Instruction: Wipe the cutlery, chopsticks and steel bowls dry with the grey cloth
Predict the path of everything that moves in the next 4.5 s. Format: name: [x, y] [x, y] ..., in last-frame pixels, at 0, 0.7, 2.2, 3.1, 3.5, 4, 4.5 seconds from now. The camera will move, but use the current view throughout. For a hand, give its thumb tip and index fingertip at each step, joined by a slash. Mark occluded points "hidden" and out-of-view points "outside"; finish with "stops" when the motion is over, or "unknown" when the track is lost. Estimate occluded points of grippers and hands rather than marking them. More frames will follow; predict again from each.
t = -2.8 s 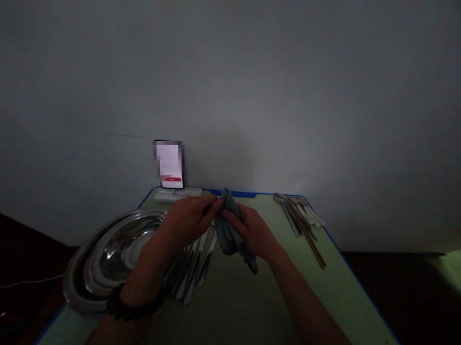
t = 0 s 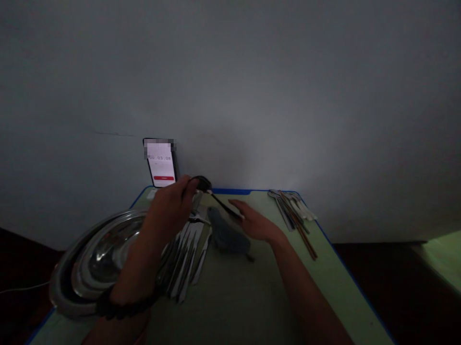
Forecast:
grey cloth: [228, 236] [228, 236] [217, 254] [239, 229] [245, 222] [248, 194] [244, 216]
steel spoon: [218, 199] [268, 205] [268, 211] stops
steel spoon: [201, 219] [201, 219] [201, 219] [212, 243] [213, 218] [229, 198] [214, 214]
left hand: [191, 182]/[191, 190] [230, 224]/[226, 223] [201, 228]/[206, 229] [214, 226]/[206, 229] [202, 224]/[205, 217] [221, 205]/[223, 203] [221, 218]/[224, 216]
right hand: [230, 210]/[226, 207] [276, 211]/[273, 215] [229, 249]/[228, 236] [244, 221]/[254, 204] [252, 208]/[253, 209] [252, 193]/[251, 195] [238, 206]/[237, 206]

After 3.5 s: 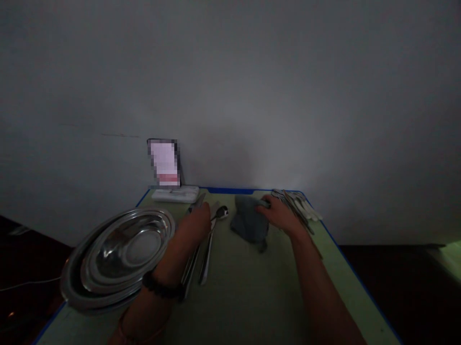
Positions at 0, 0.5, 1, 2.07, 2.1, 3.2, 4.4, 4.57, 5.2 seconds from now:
grey cloth: [249, 220] [251, 193] [248, 215] [247, 224] [247, 227] [253, 201] [246, 212] [247, 211] [259, 236]
steel spoon: [217, 217] [231, 197] [220, 213] [218, 221] [219, 222] [236, 204] [252, 187] [254, 182] [215, 215]
left hand: [207, 222]/[209, 215] [225, 204]/[226, 201] [224, 217]/[227, 215] [217, 225]/[208, 236] [218, 226]/[209, 237] [230, 211]/[224, 221] [246, 240]/[238, 252] [235, 222]/[219, 234] [205, 187]/[208, 202]
right hand: [256, 207]/[257, 208] [255, 191]/[254, 193] [241, 205]/[240, 205] [241, 225]/[236, 215] [241, 227]/[236, 218] [254, 189]/[247, 190] [252, 191]/[239, 202] [251, 190]/[239, 201] [247, 235]/[245, 238]

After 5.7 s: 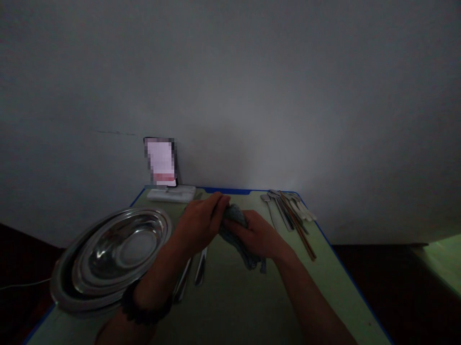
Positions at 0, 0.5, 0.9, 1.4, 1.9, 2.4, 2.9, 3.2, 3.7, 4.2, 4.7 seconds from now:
grey cloth: [241, 235] [254, 236] [233, 239] [246, 225] [246, 200] [240, 210] [236, 206] [242, 207] [236, 206] [241, 224] [237, 240]
steel spoon: [213, 211] [210, 209] [209, 200] [208, 189] [198, 185] [223, 197] hidden hidden hidden [211, 197] [229, 194]
left hand: [228, 200]/[226, 212] [188, 179]/[195, 193] [223, 199]/[222, 212] [218, 198]/[223, 199] [204, 186]/[204, 204] [220, 208]/[212, 228] [227, 224]/[222, 236] [232, 223]/[227, 234] [227, 219]/[226, 226] [208, 206]/[204, 219] [235, 201]/[235, 205]
right hand: [222, 223]/[228, 236] [241, 226]/[245, 237] [220, 227]/[225, 238] [236, 210]/[235, 221] [254, 192]/[242, 193] [249, 191]/[243, 194] [232, 204]/[232, 203] [244, 194]/[248, 213] [237, 197]/[232, 206] [239, 212]/[238, 206] [228, 219]/[225, 211]

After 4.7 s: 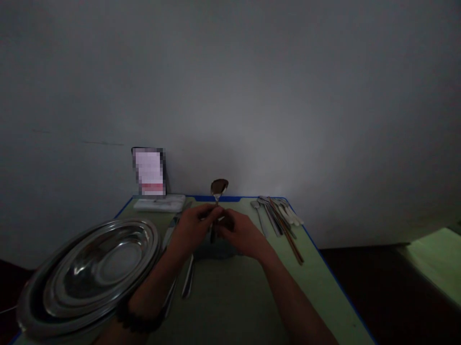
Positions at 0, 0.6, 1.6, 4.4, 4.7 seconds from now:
steel spoon: [217, 203] [271, 191] [262, 211] hidden hidden
left hand: [222, 209]/[223, 214] [224, 226]/[226, 226] [220, 243]/[219, 240] [211, 242]/[212, 235] [181, 227]/[184, 219]
right hand: [216, 228]/[214, 220] [278, 199]/[271, 200] [263, 218]/[266, 219] [265, 218]/[267, 215] [232, 233]/[232, 225]

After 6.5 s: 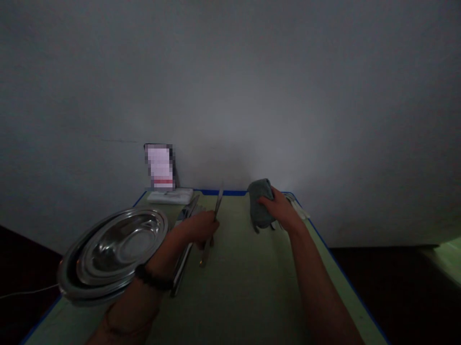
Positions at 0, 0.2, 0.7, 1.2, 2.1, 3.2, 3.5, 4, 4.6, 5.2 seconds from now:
grey cloth: [260, 203] [253, 195] [237, 196] [224, 196] [255, 193] [287, 201] [246, 215] [292, 199] [253, 208] [291, 198]
steel table knife: [213, 222] [215, 213] [208, 215] [226, 205] [239, 214] [254, 216] [241, 217] [256, 214] [254, 205] [256, 213]
left hand: [221, 223]/[217, 224] [219, 211]/[223, 217] [212, 217]/[210, 222] [221, 216]/[223, 218] [223, 232]/[220, 242] [218, 243]/[220, 246] [212, 245]/[224, 247] [213, 241]/[226, 233] [221, 234]/[223, 242] [218, 234]/[217, 242]
right hand: [260, 197]/[256, 189] [257, 188]/[252, 184] [252, 177]/[240, 178] [229, 193]/[226, 188] [273, 178]/[262, 180] [299, 174]/[298, 193] [264, 180]/[250, 204] [316, 172]/[308, 192] [274, 180]/[255, 199] [319, 173]/[303, 192]

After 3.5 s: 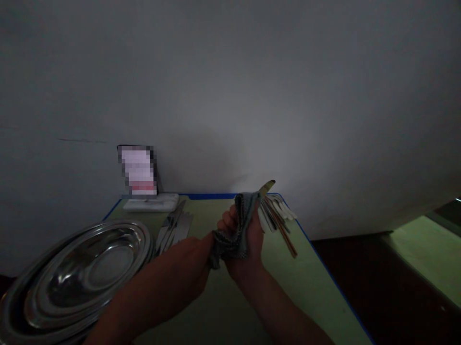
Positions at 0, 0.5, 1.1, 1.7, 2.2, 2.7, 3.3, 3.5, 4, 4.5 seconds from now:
grey cloth: [238, 228] [284, 208] [246, 220] [282, 207] [231, 217] [259, 199] [229, 209] [246, 202] [247, 202] [236, 211]
steel table knife: [232, 228] [248, 226] [246, 215] [248, 224] [229, 221] [241, 225] [226, 225] [233, 225] [222, 227] [196, 210]
left hand: [201, 263]/[215, 263] [203, 263]/[218, 250] [211, 250]/[214, 258] [209, 252]/[207, 260] [214, 245]/[215, 249] [204, 265]/[212, 268] [221, 242]/[215, 253] [217, 253]/[211, 261] [195, 249]/[183, 263] [175, 231]/[167, 251]
right hand: [257, 191]/[243, 216] [307, 182]/[300, 202] [267, 190]/[248, 211] [309, 182]/[294, 201] [246, 199]/[227, 204] [278, 186]/[264, 183] [250, 194]/[236, 202] [265, 189]/[253, 190] [266, 192]/[256, 191] [251, 195]/[242, 196]

